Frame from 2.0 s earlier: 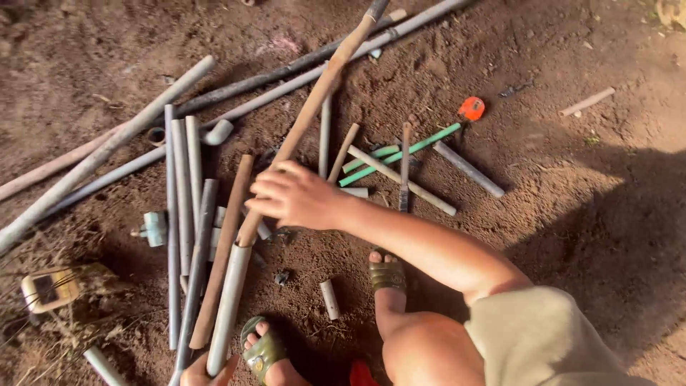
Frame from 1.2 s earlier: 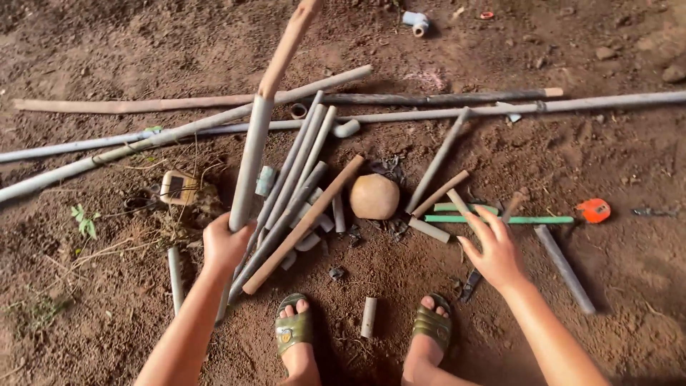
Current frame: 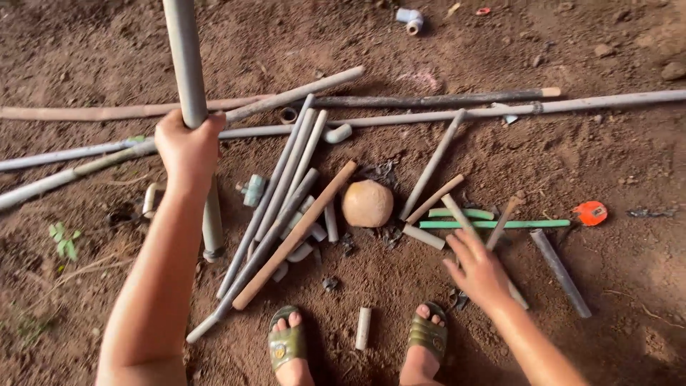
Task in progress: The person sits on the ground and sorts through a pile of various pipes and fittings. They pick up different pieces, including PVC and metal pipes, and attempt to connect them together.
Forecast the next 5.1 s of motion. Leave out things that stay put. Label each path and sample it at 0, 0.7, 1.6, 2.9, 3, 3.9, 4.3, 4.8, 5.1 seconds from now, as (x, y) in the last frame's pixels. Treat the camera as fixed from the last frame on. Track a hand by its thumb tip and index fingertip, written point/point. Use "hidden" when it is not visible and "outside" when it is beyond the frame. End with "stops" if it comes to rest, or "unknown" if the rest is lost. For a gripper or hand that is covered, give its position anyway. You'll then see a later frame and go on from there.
long gray pipe joined to a wooden pole: (182, 43) (228, 32) (255, 103) (248, 113) stops
saw blade with black taped handle: (495, 236) (495, 236) (495, 236) (498, 239) (492, 238) (471, 244) (467, 247) (476, 255) (510, 232)
slim blue-gray PVC pipe: (266, 197) (266, 197) (266, 197) (266, 197) (266, 197) (267, 191) (262, 184) (322, 177) (359, 209)
left hand: (217, 117)/(211, 127) (260, 81)/(251, 92) (249, 207)/(233, 210) (287, 243)/(280, 244) (291, 250)/(279, 249) (250, 249)/(237, 245) (236, 240)/(229, 244) (293, 243)/(293, 248) (316, 254)/(309, 236)
right hand: (446, 264)/(447, 243) (442, 272)/(444, 246) (462, 284)/(461, 265) (467, 286)/(477, 290) (464, 284)/(477, 290) (456, 284)/(469, 288) (457, 287)/(464, 289) (475, 282)/(468, 288) (498, 291)/(494, 290)

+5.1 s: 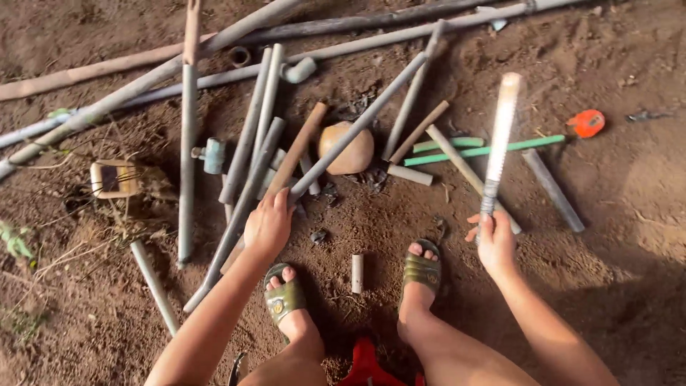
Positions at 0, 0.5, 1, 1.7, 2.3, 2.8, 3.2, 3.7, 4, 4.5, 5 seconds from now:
saw blade with black taped handle: (497, 152) (395, 171) (382, 181) (484, 187) (461, 207) (396, 131) (366, 134) (366, 145) (359, 143) (361, 144) (364, 147)
slim blue-gray PVC pipe: (334, 152) (340, 152) (340, 156) (359, 146) (324, 172) (336, 140) (340, 151) (344, 151) (338, 145) (344, 141) (349, 139)
left hand: (293, 207)/(284, 190) (297, 212)/(289, 192) (304, 216)/(287, 196) (311, 196)/(292, 216) (251, 239)/(214, 255) (282, 195)/(261, 205) (292, 202)/(279, 211) (295, 203)/(282, 209) (293, 197)/(279, 208) (291, 197)/(278, 193) (303, 201)/(289, 196)
right hand: (488, 216)/(484, 215) (436, 221)/(432, 221) (424, 221)/(421, 230) (479, 220)/(467, 232) (538, 281)/(540, 253) (436, 192)/(439, 173) (403, 181)/(404, 184) (405, 193)/(404, 188) (393, 192)/(397, 190) (400, 193)/(403, 191) (405, 196)/(408, 195)

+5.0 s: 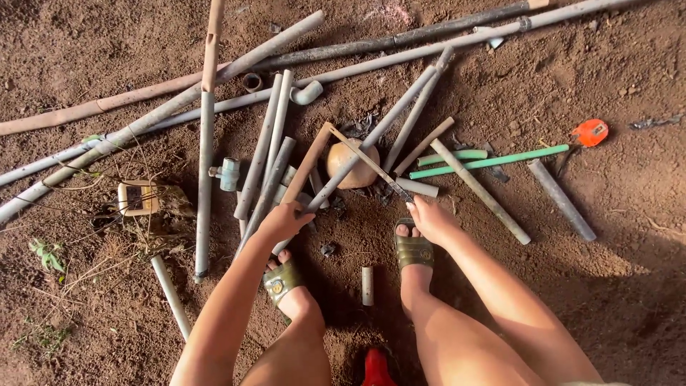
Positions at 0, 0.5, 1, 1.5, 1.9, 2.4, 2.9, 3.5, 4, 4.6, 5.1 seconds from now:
saw blade with black taped handle: (370, 163) (373, 171) (470, 159) (511, 161) (489, 168) (512, 174) (409, 144) (367, 147) (375, 160) stops
slim blue-gray PVC pipe: (356, 155) (354, 155) (276, 148) (273, 144) (274, 140) (279, 140) (273, 145) stops
dirty greenish-gray pipe: (480, 192) (480, 192) (534, 179) (538, 185) (529, 184) (509, 175) (367, 152) (331, 141) (346, 147) (339, 156) (340, 153)
left hand: (313, 215)/(301, 210) (310, 208)/(303, 224) (265, 215)/(263, 239) (266, 217)/(264, 235) (266, 216)/(266, 232) (264, 206)/(252, 203) (373, 218)/(372, 212) (335, 205)/(331, 204) (330, 206)/(323, 206) (319, 203)/(324, 213) (320, 199)/(323, 214)
right hand: (411, 209)/(414, 207) (412, 209)/(415, 213) (494, 208)/(506, 216) (508, 221)/(520, 221) (500, 229)/(510, 220) (459, 233)/(475, 242) (368, 241)/(395, 234) (398, 199)/(392, 231) (407, 205)/(400, 216) stops

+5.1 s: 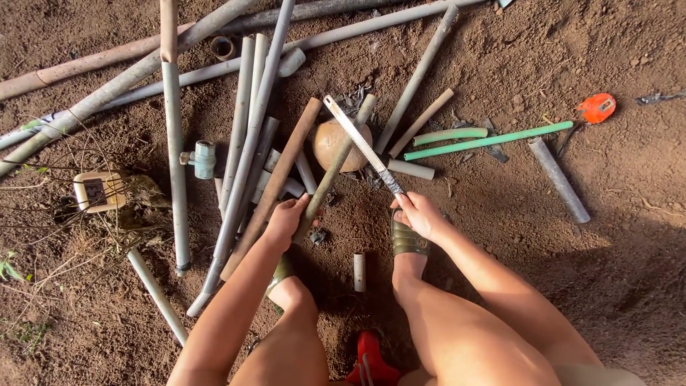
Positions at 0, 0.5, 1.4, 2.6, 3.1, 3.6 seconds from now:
saw blade with black taped handle: (364, 149) (365, 148) (369, 149) (467, 142) (491, 172) (477, 166)
dirty greenish-gray pipe: (333, 169) (333, 166) (326, 151) hidden hidden (309, 145)
left hand: (309, 191)/(313, 207) (303, 190)/(303, 207) (293, 182)/(288, 197) unknown
right hand: (398, 196)/(393, 209) (401, 196)/(394, 207) (406, 201)/(402, 213) (484, 203)/(475, 217) (499, 220)/(502, 224) (490, 214)/(495, 219)

